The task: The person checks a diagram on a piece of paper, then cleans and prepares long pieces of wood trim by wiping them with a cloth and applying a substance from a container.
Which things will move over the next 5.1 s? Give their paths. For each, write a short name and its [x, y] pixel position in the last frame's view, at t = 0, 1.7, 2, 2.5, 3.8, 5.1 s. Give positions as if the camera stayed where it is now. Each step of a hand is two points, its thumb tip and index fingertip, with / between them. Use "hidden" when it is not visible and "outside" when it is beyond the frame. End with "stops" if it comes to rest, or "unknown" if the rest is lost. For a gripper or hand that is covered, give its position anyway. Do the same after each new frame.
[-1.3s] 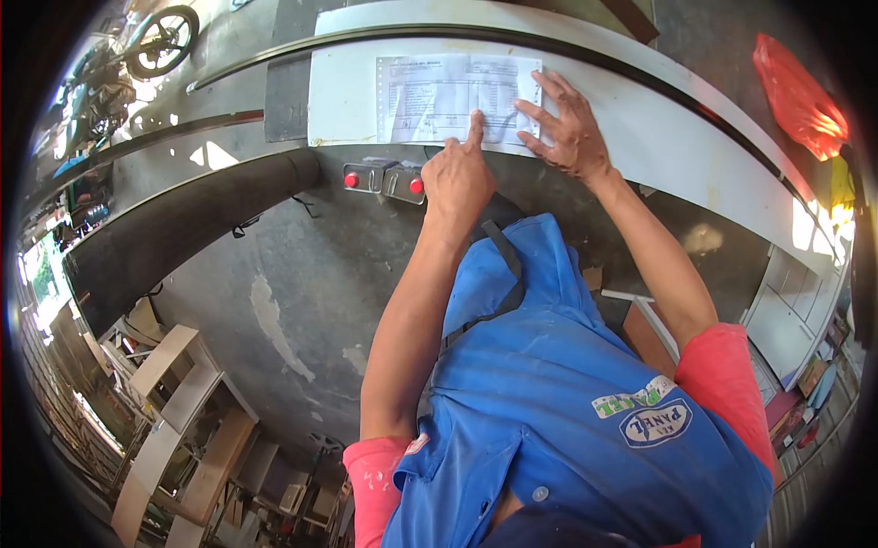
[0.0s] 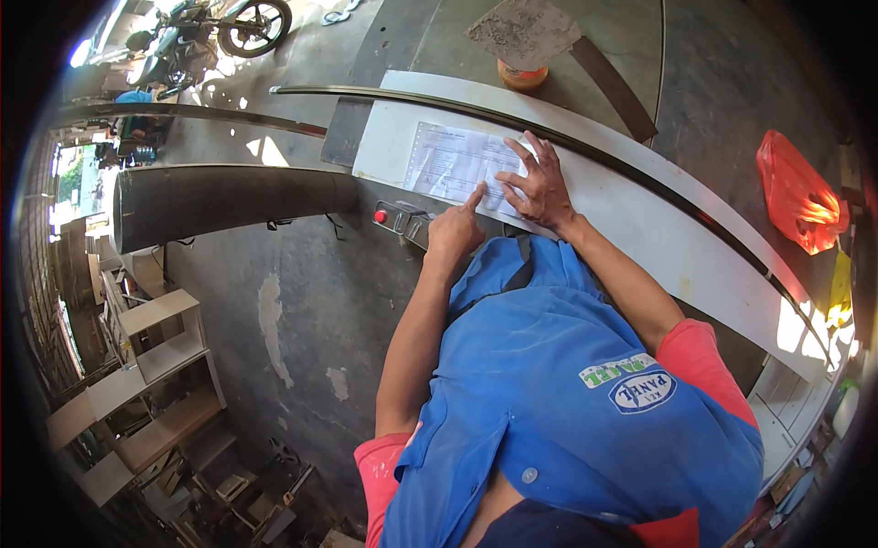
left hand: [474, 232]/[480, 183] [496, 238]/[494, 188] stops
right hand: [509, 189]/[502, 177] [528, 206]/[522, 191] stops

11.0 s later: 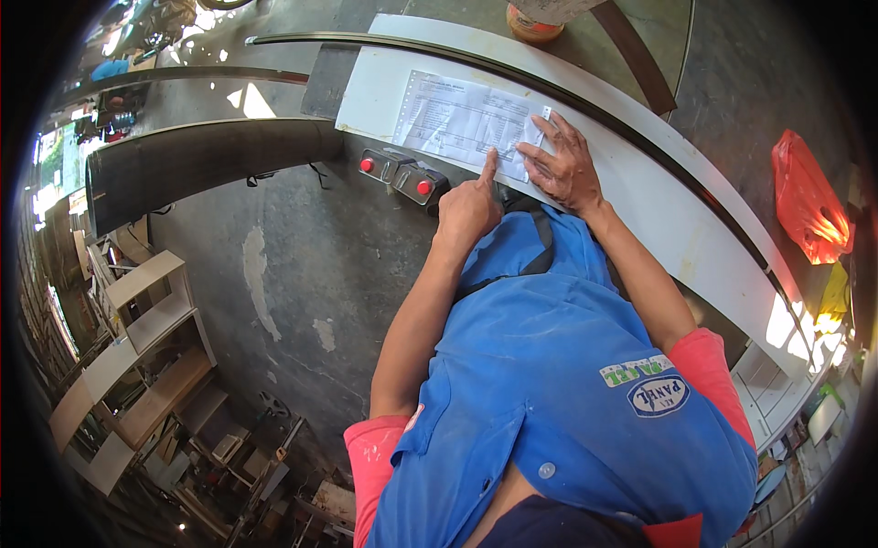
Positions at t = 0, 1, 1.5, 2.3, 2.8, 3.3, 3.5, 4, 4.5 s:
left hand: [487, 207]/[486, 149] [486, 207]/[485, 150] [486, 207]/[485, 150] [486, 206]/[485, 150] [485, 207]/[486, 150] [482, 205]/[487, 150] [482, 206]/[486, 150] [481, 207]/[487, 148] [420, 216]/[423, 175]

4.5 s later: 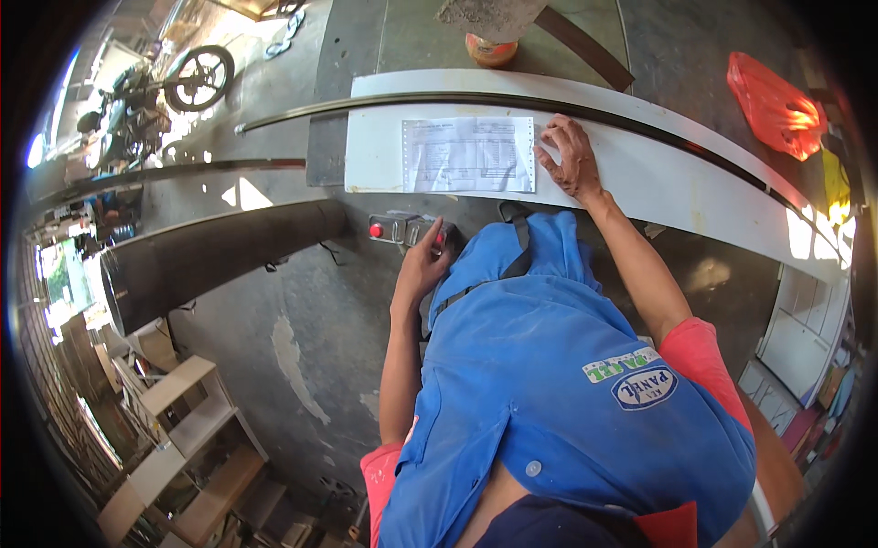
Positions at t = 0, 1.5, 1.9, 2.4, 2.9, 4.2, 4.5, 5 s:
printed paper sheet: [468, 155] [836, 185] hidden hidden hidden hidden hidden hidden
metal can with red cap: [418, 233] [418, 233] [418, 233] [418, 233] [418, 233] [418, 233] [428, 229] [455, 171]
left hand: [447, 253]/[439, 215] [641, 184]/[635, 174] [816, 231]/[807, 224] unknown
right hand: [535, 149]/[545, 134] [834, 192]/[833, 187] [788, 132]/[800, 134] [599, 185]/[589, 175] [528, 259]/[520, 254] [424, 245]/[428, 248] [425, 216]/[426, 221] [454, 163]/[453, 167]

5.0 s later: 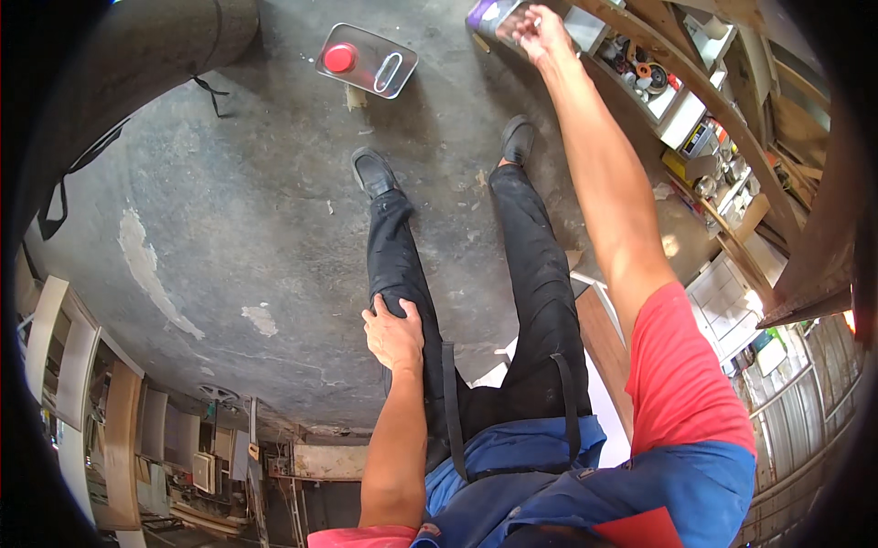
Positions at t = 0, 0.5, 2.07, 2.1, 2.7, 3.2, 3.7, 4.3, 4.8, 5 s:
metal can with red cap: [366, 62] [343, 77] [486, 65] [486, 65] [486, 65] [486, 65] [486, 65] [486, 65] [486, 65] hidden
left hand: [397, 310]/[373, 306] [398, 312]/[373, 310] [391, 304]/[366, 302] [392, 301]/[365, 298] outside unknown
right hand: [515, 9]/[510, 15] [359, 73]/[356, 75] [505, 249]/[509, 226] [508, 259]/[511, 234] [544, 338]/[531, 329] [573, 310]/[571, 302] [586, 292]/[582, 286] [497, 255]/[498, 236] [444, 193]/[443, 172] [375, 134]/[379, 119]

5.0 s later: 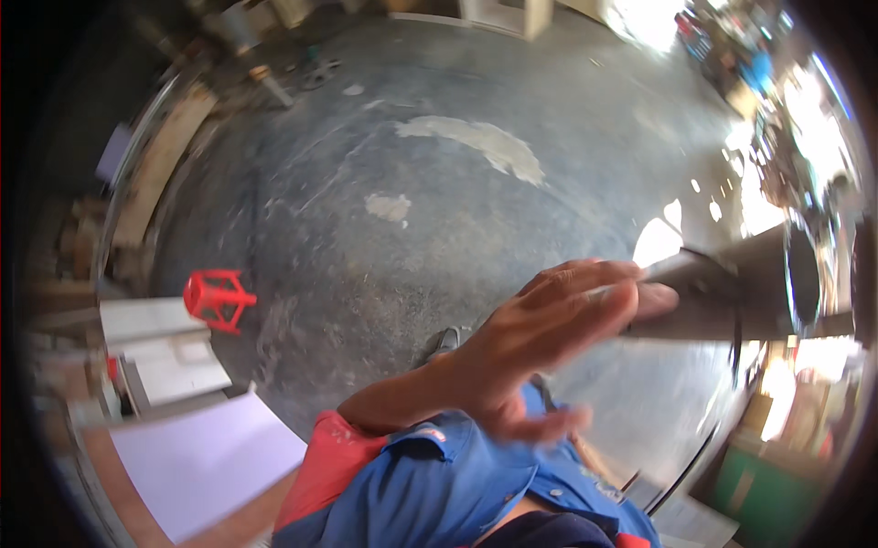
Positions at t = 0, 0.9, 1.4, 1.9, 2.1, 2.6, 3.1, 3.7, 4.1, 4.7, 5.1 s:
left hand: [594, 396]/[648, 303] [309, 274]/[314, 277] [212, 217]/[216, 219] [127, 198]/[131, 192] [101, 200]/[103, 191] [101, 151]/[96, 148] [112, 130]/[107, 127] [134, 92]/[128, 92] [145, 116]/[135, 122] [229, 162]/[227, 176] [331, 159]/[335, 158]
right hand: [551, 410]/[550, 410] [464, 282]/[469, 288] [385, 209]/[393, 211] [244, 164]/[248, 164] [274, 175]/[279, 174] [273, 179]/[279, 183] [207, 119]/[208, 120] [235, 128]/[237, 129] [215, 147]/[218, 147] [241, 188]/[244, 187] [252, 270]/[253, 272]

